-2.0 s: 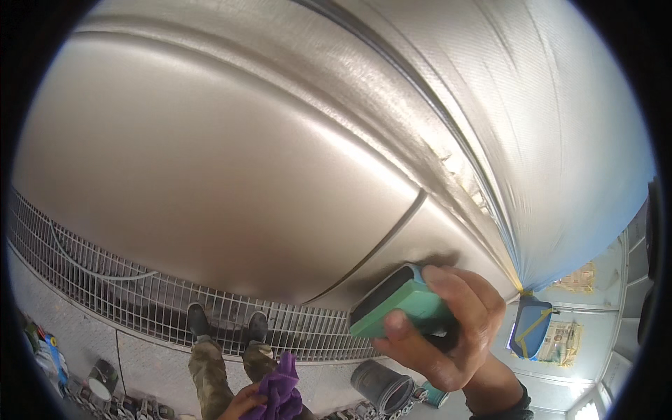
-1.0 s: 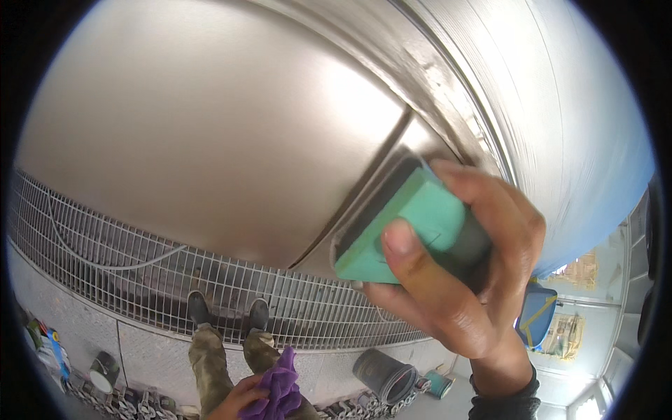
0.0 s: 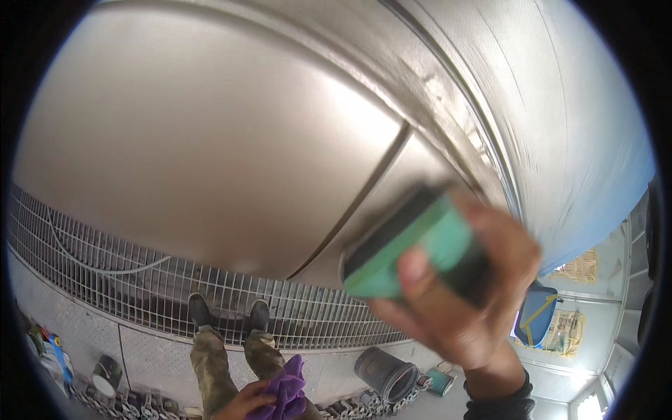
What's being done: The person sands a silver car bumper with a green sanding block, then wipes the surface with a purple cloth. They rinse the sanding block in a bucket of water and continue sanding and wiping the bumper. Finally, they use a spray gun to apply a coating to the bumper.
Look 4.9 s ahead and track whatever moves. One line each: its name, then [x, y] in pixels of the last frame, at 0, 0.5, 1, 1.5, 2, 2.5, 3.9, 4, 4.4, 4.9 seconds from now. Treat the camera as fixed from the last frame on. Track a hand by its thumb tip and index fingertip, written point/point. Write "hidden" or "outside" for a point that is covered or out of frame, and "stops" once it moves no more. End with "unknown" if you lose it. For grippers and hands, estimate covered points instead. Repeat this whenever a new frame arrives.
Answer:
green sanding block: [412, 247] [399, 274] [418, 272] [413, 228] [450, 258] [409, 359] outside [344, 415] [350, 377] [338, 369]
purple cloth: [284, 391] [286, 393] [282, 392] [286, 391] [291, 390] [272, 353] outside outside [357, 419] [401, 386]
left hand: [270, 398]/[279, 386] [273, 399]/[282, 385] [272, 398]/[281, 385] [273, 399]/[283, 382] [280, 400]/[285, 378] [327, 386]/[267, 343] outside outside outside [410, 386]/[402, 384]
right hand: [382, 279]/[392, 262] [386, 278]/[396, 267] [379, 302]/[403, 271] [384, 292]/[412, 259] [395, 294]/[413, 257] [408, 387]/[426, 368] outside outside [379, 392]/[386, 394] [372, 391]/[370, 393]

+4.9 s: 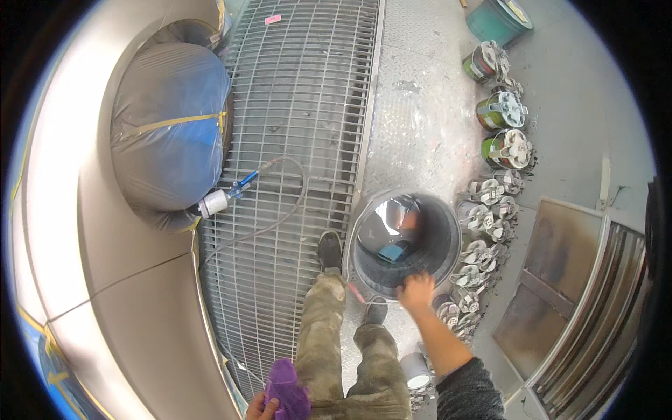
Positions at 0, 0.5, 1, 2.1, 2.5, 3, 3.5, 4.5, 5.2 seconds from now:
purple cloth: [287, 391] [270, 376] [303, 373] [281, 373] [266, 365] [157, 201] outside outside outside
dark gray bucket: [405, 244] [405, 244] [405, 244] [405, 244] [406, 242] [439, 222] [454, 94] outside outside
left hand: [274, 400]/[277, 396] [258, 376]/[262, 373] [302, 376]/[307, 376] [262, 378]/[268, 375] [250, 368]/[254, 367] [149, 169]/[158, 186] outside outside unknown
right hand: [400, 288]/[407, 283] [374, 280]/[376, 280] [396, 215]/[400, 209] [353, 309]/[366, 293] [445, 246]/[445, 257] [433, 249]/[435, 256] [460, 86]/[467, 104] outside outside

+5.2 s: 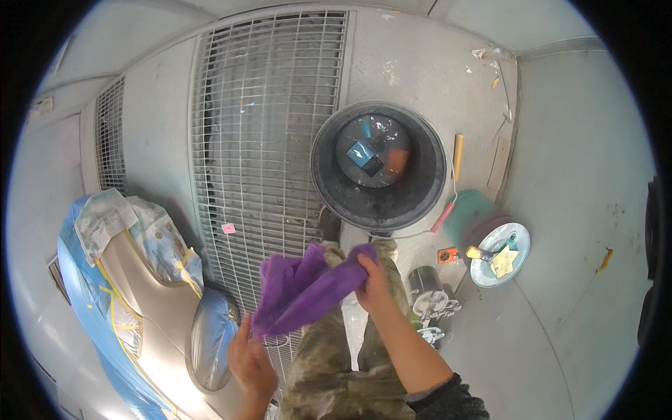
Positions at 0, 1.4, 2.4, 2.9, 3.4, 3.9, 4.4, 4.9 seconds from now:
purple cloth: [307, 289] [315, 289] [338, 201] [345, 203] stops
smartphone in orange case: [448, 255] [448, 255] [448, 255] [448, 255] [437, 287] outside outside outside
left hand: [266, 341]/[263, 328] [264, 255]/[261, 271] [291, 199]/[284, 189] [290, 204]/[284, 191] [280, 224]/[274, 213] [339, 380]/[346, 373] outside outside
right hand: [366, 254]/[356, 245] [343, 327]/[348, 317] [438, 259]/[438, 265] [454, 251]/[452, 255] [437, 286]/[432, 290] outside/[394, 414] outside outside

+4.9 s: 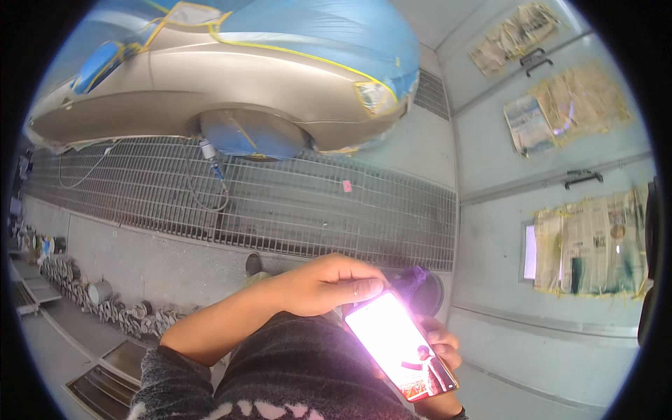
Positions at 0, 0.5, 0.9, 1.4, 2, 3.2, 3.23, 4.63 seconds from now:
smartphone in orange case: [399, 346] [362, 324] [304, 281] hidden hidden hidden hidden hidden
left hand: [378, 287]/[387, 299] [245, 249]/[256, 254] [203, 237]/[212, 240] [209, 315]/[216, 328] [148, 291]/[155, 294] [76, 276]/[79, 276] [71, 271]/[74, 271] [28, 247]/[29, 249]
right hand: [380, 359]/[432, 347] [351, 334]/[345, 308] [307, 277]/[290, 268] [305, 228]/[299, 223] [215, 220]/[228, 222] [70, 179]/[72, 179] [66, 179]/[68, 179] [32, 196]/[33, 195]

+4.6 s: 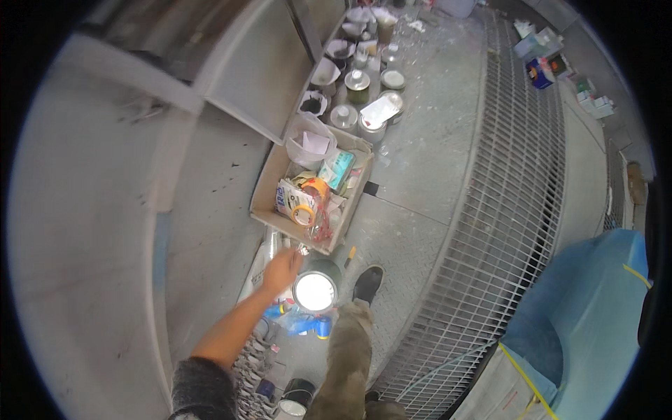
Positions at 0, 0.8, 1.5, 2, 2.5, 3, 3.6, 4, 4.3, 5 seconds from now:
yellow tack cloth: hidden [456, 330] hidden outside outside outside outside outside outside outside
left hand: [298, 260]/[294, 259] [428, 339]/[434, 319] unknown
right hand: [412, 417]/outside outside unknown

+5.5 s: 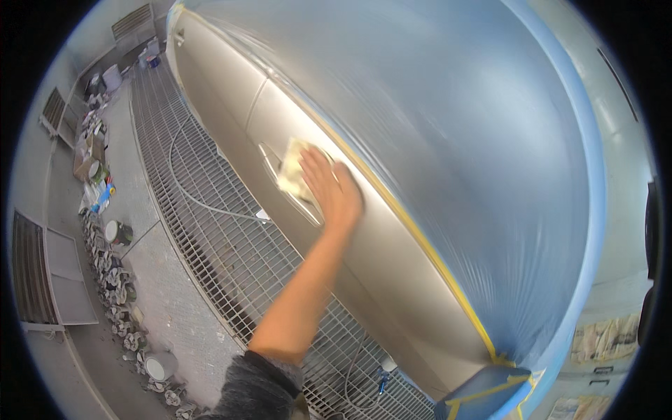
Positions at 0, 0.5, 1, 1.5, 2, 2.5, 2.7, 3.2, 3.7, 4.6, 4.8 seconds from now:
yellow tack cloth: [300, 170] [454, 361] [485, 391] [393, 392] [365, 381] [404, 384] [436, 393] [481, 419] stops
spray gun with cup: [385, 374] [385, 374] [385, 374] [384, 364] [382, 351] outside outside outside outside outside outside
left hand: [341, 164]/[313, 149] [470, 374]/[471, 356] [477, 405]/[491, 395] [387, 394]/[392, 383] [353, 386]/[362, 373] [402, 391]/[410, 374] [434, 397]/[444, 387] outside outside outside outside
right hand: outside outside outside [374, 378]/[380, 373] [372, 365]/[375, 363] outside/[397, 413] outside outside outside outside outside

